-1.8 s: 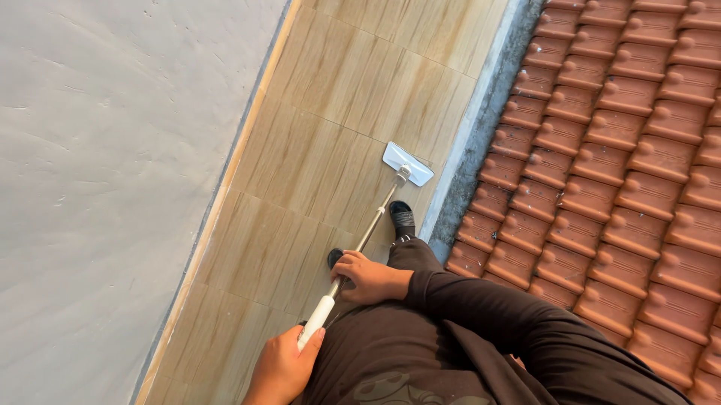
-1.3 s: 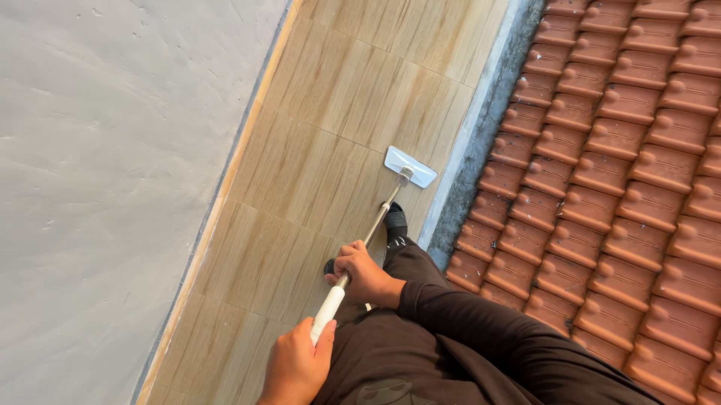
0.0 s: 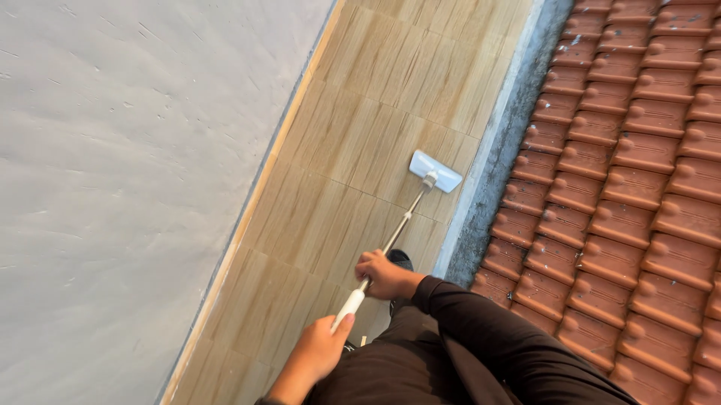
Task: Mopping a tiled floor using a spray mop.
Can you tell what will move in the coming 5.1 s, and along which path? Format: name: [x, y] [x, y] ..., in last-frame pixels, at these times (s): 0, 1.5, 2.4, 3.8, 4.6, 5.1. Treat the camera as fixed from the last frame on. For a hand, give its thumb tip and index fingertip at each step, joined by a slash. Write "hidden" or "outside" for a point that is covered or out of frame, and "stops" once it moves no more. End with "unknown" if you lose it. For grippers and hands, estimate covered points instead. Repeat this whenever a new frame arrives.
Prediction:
white flat spray mop: [408, 215] [372, 171] [323, 239] [343, 116] [212, 243] [258, 162]
left hand: [351, 316]/[340, 336] [322, 285]/[315, 300] [243, 363]/[239, 380] [310, 203]/[302, 216] [163, 361]/[163, 379] [247, 258]/[242, 268]
right hand: [365, 292]/[364, 282] [329, 253]/[337, 251] [278, 331]/[278, 318] [311, 204]/[310, 196] [167, 356]/[179, 343] [240, 253]/[242, 249]

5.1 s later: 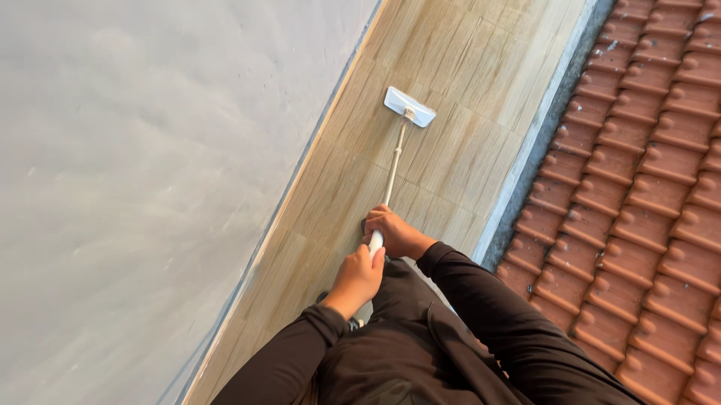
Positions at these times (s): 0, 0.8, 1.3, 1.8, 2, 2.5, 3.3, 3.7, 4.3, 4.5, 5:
white flat spray mop: [398, 151] [369, 133] [277, 239] [329, 133] [358, 81] [341, 104] [243, 256] [309, 161] [344, 109] [319, 159] [231, 312]
left hand: [383, 250]/[370, 259] [339, 237]/[327, 252] [214, 363]/[209, 378] [303, 235]/[293, 247] [334, 181]/[324, 193] [300, 207]/[290, 223] [183, 377]/[172, 402] [267, 263]/[262, 277] [315, 209]/[309, 225] [275, 270]/[270, 287] outside
right hand: [368, 244]/[372, 239] [338, 232]/[335, 226] [224, 348]/[223, 342] [296, 228]/[296, 222] [329, 175]/[329, 169] [300, 205]/[297, 199] [200, 370]/[195, 360] [268, 261]/[264, 252] [320, 207]/[313, 200] [284, 264]/[276, 258] outside

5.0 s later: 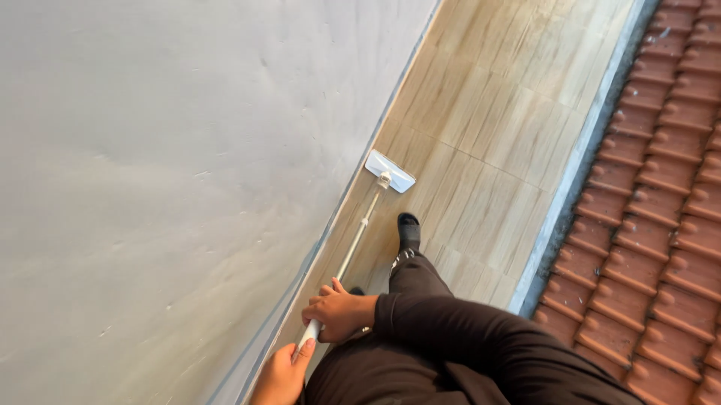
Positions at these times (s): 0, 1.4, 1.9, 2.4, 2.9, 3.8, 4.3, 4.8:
white flat spray mop: [365, 222] [382, 209] [311, 332] [338, 283] [406, 168] [355, 349] [400, 281] [459, 182]
left hand: [310, 341]/[299, 367] [339, 311]/[334, 325] outside outside [379, 254]/[371, 273] outside [351, 401]/outside [435, 275]/[428, 298]
right hand: [323, 340]/[310, 330] [342, 312]/[338, 297] outside outside/[287, 393] [380, 255]/[375, 247] outside [356, 398]/[354, 374] [432, 275]/[428, 265]

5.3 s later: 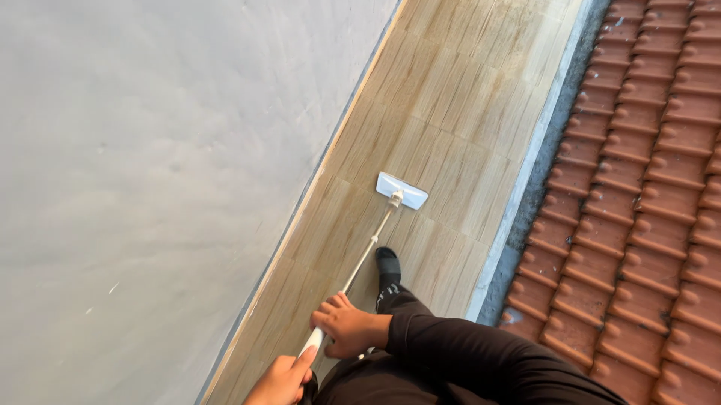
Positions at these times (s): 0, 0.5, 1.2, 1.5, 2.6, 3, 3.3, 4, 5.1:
white flat spray mop: [374, 239] [377, 259] [475, 129] [466, 164] [490, 214] [535, 165] [517, 219] [490, 303] [537, 246]
left hand: [311, 347]/[303, 378] [317, 361]/[305, 395] [448, 210]/[435, 232] [434, 258]/[420, 272] [443, 319]/[433, 336] [513, 256]/[500, 276] [476, 320]/[462, 343] outside [486, 365]/[473, 389]
right hand: [331, 349]/[317, 328] [322, 366]/[312, 342] [437, 206]/[442, 201] [424, 248]/[426, 239] [445, 305]/[441, 299] [500, 250]/[501, 243] [472, 312]/[471, 303] outside/[432, 397] [510, 348]/[505, 341]

